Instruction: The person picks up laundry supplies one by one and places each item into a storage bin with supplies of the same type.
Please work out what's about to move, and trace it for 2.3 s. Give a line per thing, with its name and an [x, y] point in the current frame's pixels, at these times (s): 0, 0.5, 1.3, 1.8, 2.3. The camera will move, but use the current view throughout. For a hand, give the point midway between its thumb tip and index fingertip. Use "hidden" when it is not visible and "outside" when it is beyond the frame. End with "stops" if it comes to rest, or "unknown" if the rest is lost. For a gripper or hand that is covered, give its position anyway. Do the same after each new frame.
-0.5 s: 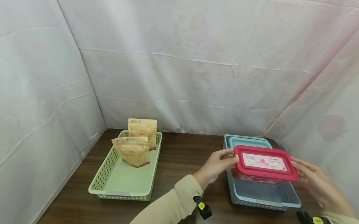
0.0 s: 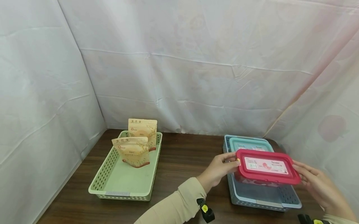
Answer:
red-lidded laundry pod box: [266, 167] [265, 172] [263, 175] [263, 175] hidden
left hand: [239, 160] [238, 164] [239, 168] [239, 169] unknown

